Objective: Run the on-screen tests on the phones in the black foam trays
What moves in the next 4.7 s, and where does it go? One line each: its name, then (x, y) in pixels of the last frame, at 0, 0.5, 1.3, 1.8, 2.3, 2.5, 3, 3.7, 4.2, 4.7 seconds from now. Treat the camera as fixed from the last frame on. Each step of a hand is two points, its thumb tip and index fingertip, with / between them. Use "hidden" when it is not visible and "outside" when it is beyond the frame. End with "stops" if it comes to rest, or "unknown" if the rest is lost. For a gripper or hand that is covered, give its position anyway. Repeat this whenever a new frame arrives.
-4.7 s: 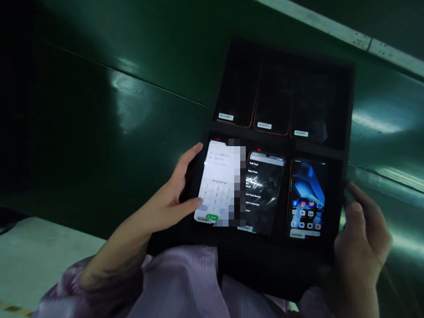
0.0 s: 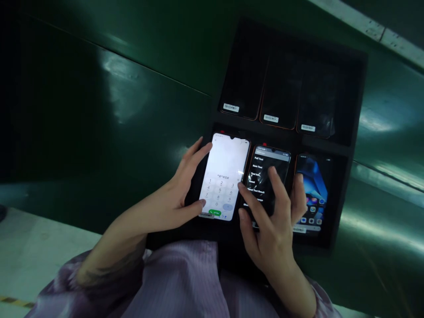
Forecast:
black foam tray of six phones: (278, 140) (278, 140) (278, 140) (278, 140) (278, 141) (278, 140) (279, 141) (281, 142) (280, 141) (287, 141)
left hand: (205, 195)/(209, 142) (206, 195)/(209, 143) (203, 198)/(210, 145) (203, 197)/(212, 146) (205, 197)/(214, 147) (203, 198)/(212, 145) (208, 177)/(202, 131) (218, 149)/(207, 118) (221, 151)/(207, 118) (222, 156)/(211, 126)
right hand: (243, 205)/(238, 187) (249, 208)/(238, 195) (237, 217)/(226, 213) (242, 218)/(229, 214) (241, 219)/(229, 214) (244, 218)/(231, 214) (263, 213)/(249, 207) (274, 193)/(276, 174) (366, 198)/(356, 180) (343, 209)/(352, 182)

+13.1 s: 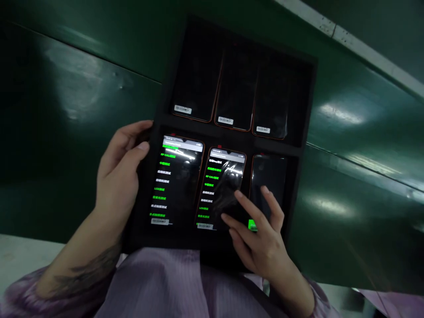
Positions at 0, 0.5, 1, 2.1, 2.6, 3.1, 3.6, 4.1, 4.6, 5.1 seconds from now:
black foam tray of six phones: (231, 141) (227, 139) (220, 138) (197, 185) (205, 186) stops
left hand: (149, 145)/(149, 121) (143, 150)/(146, 128) (139, 150)/(146, 131) (127, 185)/(129, 151) (188, 119)/(167, 69) (191, 116)/(173, 68) (191, 116)/(175, 70) (191, 114)/(175, 70) (193, 119)/(176, 72) (164, 107)/(147, 61)
right hand: (234, 224)/(222, 215) (235, 218)/(220, 209) (185, 220)/(178, 202) (270, 214)/(278, 189) (249, 152)/(265, 136) (250, 151)/(266, 135) (238, 156)/(256, 116) (251, 145)/(256, 108) (231, 150)/(230, 131) (229, 154)/(225, 135)

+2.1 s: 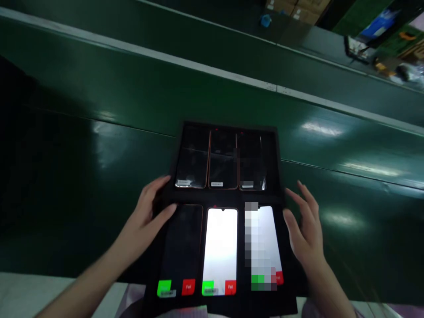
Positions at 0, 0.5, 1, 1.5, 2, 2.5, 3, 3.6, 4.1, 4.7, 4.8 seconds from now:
left hand: (174, 204)/(170, 180) (208, 153)/(193, 125) (210, 151)/(198, 124) (211, 151)/(199, 125) (210, 150)/(199, 125) (211, 152)/(199, 126) (198, 148)/(183, 123) (195, 149)/(180, 128) (181, 167)/(175, 149) (188, 174)/(174, 145) (188, 174)/(175, 144)
right hand: (281, 211)/(281, 191) (254, 170)/(263, 157) (254, 169)/(263, 156) (247, 173)/(255, 145) (254, 164)/(253, 141) (242, 169)/(238, 157) (245, 171)/(239, 160) (268, 167)/(258, 161) (274, 175)/(272, 156) (241, 181)/(232, 180) (243, 178)/(234, 175)

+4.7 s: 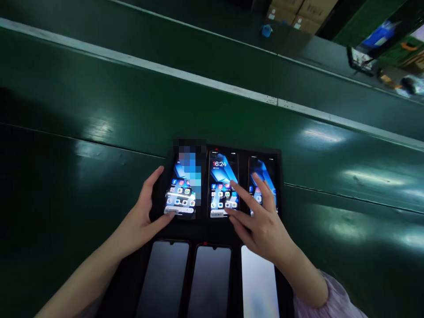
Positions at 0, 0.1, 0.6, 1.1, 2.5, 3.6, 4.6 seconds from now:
left hand: (171, 204)/(159, 167) (172, 204)/(159, 166) (179, 197)/(162, 159) (190, 181)/(167, 149) (180, 172)/(165, 146) (177, 171)/(170, 144) (176, 180)/(169, 147)
right hand: (234, 214)/(224, 211) (235, 210)/(226, 205) (242, 201)/(231, 193) (235, 190)/(231, 188) (224, 198)/(219, 181) (234, 183)/(228, 171) (235, 205)/(225, 197)

